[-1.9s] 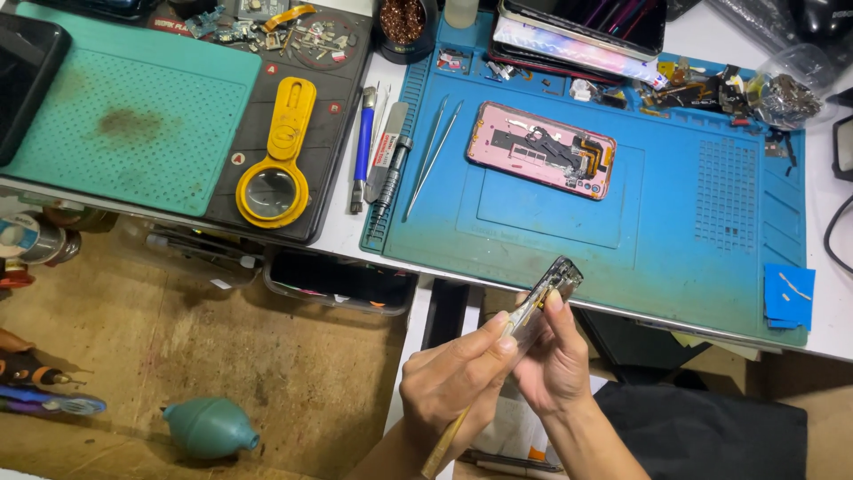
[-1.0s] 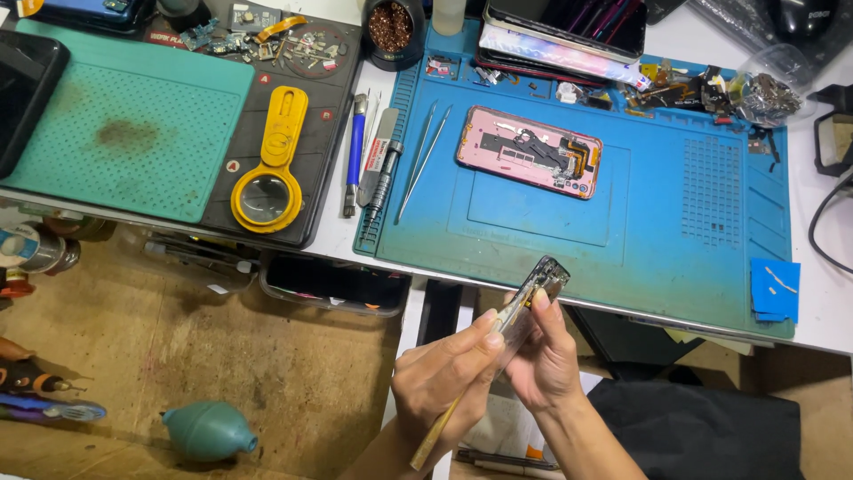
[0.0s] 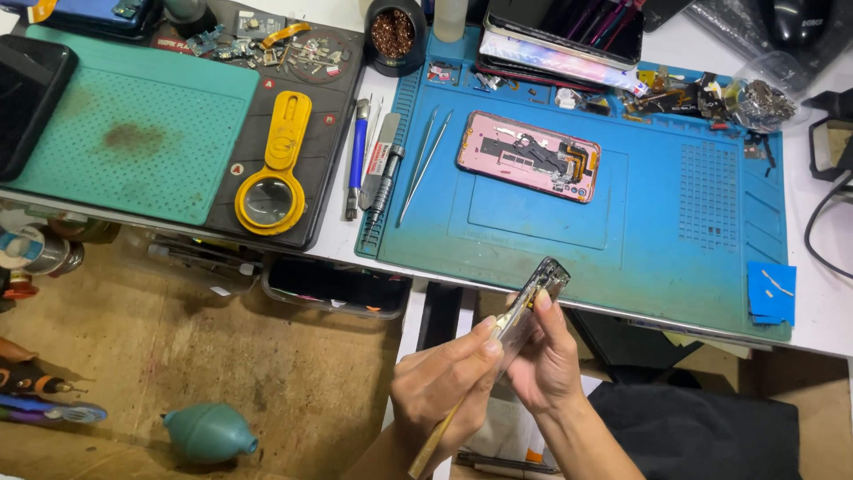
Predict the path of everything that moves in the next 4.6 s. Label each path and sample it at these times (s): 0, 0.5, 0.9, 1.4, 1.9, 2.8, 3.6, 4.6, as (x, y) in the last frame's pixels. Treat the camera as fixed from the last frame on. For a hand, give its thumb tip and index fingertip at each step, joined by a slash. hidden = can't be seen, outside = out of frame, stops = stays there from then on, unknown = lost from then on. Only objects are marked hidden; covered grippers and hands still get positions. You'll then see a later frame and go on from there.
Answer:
right hand: (541, 295)/(533, 296) (541, 295)/(532, 298) (540, 295)/(532, 298) (537, 297)/(532, 298) (536, 297)/(529, 298) (539, 284)/(516, 286) (547, 294)/(523, 301) (547, 299)/(528, 298)

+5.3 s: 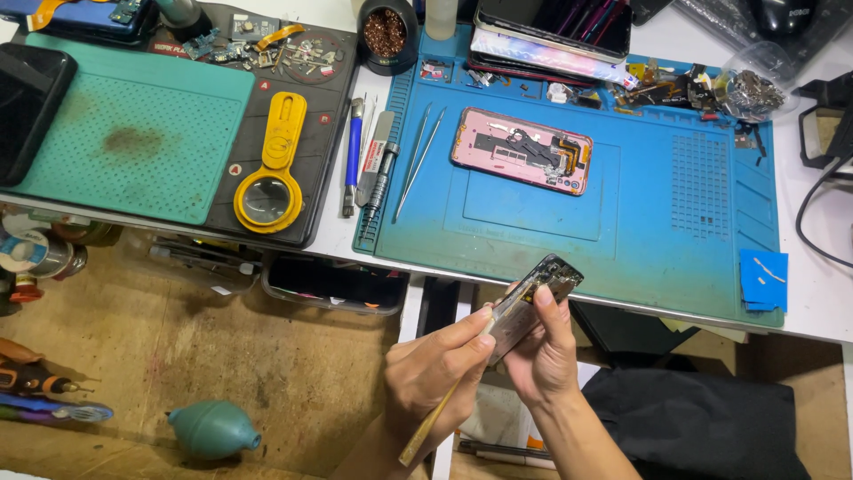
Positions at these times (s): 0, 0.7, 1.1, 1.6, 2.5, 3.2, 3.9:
opened smartphone with exposed battery: (524, 311) (497, 320) (490, 329) (480, 336) (471, 339) (472, 335) (473, 332)
gold-handled precision knife: (450, 391) (350, 386) (309, 384) (312, 436) stops
green rubber air blower bulb: (213, 429) (213, 429) (213, 429) (172, 377) (373, 305) (381, 317) (386, 326)
left hand: (489, 349)/(493, 342) (261, 318)/(303, 355) (291, 410)/(307, 381) (191, 407)/(172, 332) (286, 262)/(369, 269) (331, 264)/(372, 286) (335, 264)/(367, 299)
right hand: (541, 290)/(535, 286) (517, 284)/(519, 274) (504, 291)/(508, 288) (487, 293)/(490, 290) (480, 295)/(483, 295) (483, 294)/(489, 294) (487, 292)/(488, 289)

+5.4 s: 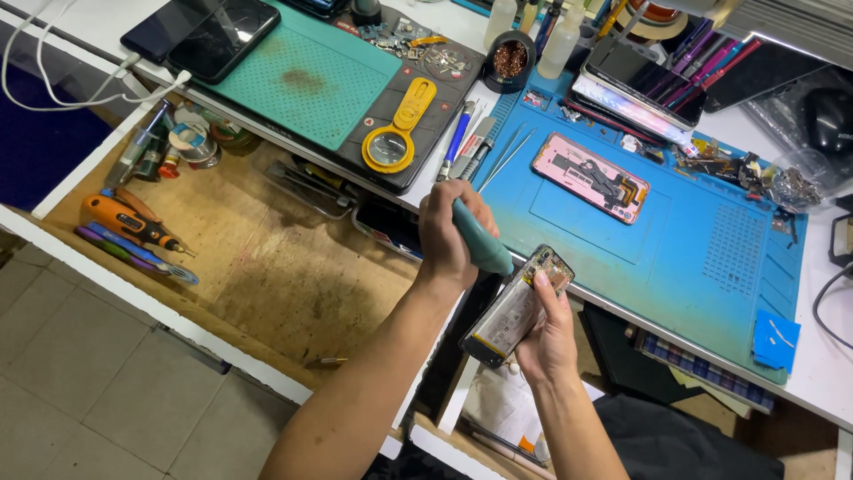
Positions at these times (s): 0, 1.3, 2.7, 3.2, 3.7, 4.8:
opened smartphone with exposed battery: (516, 305) (525, 320) (539, 303) (542, 303) (540, 302) (557, 303)
gold-handled precision knife: (331, 361) (331, 361) (374, 317) (459, 205) (452, 164) (452, 214)
green rubber air blower bulb: (480, 240) (349, 313) (287, 334) stops
left hand: (459, 181)/(467, 219) (380, 315)/(357, 308) (376, 336)/(364, 338) (465, 204)/(456, 199) (450, 159)/(448, 158) (493, 211)/(485, 200)
right hand: (541, 275)/(541, 273) (557, 285)/(541, 280) (572, 282)/(571, 276) (575, 281)/(571, 282) (573, 281)/(567, 279) (596, 283)/(582, 274)

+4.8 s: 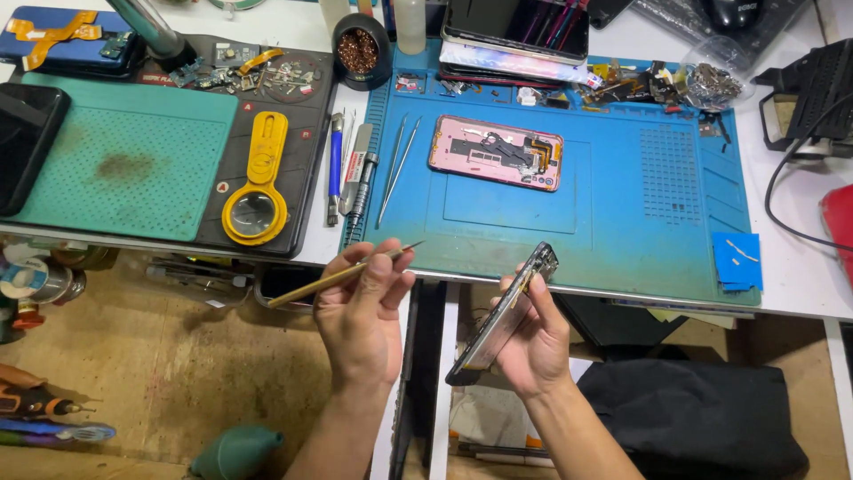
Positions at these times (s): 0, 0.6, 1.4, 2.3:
gold-handled precision knife: (344, 275) (420, 371) (412, 366) (400, 332)
left hand: (384, 260)/(372, 248) (484, 340)/(482, 323) (476, 336)/(468, 326) (461, 325)/(453, 315)
right hand: (536, 278)/(521, 270) (546, 286)/(541, 281) (534, 294)/(525, 289) (526, 292)/(520, 282)

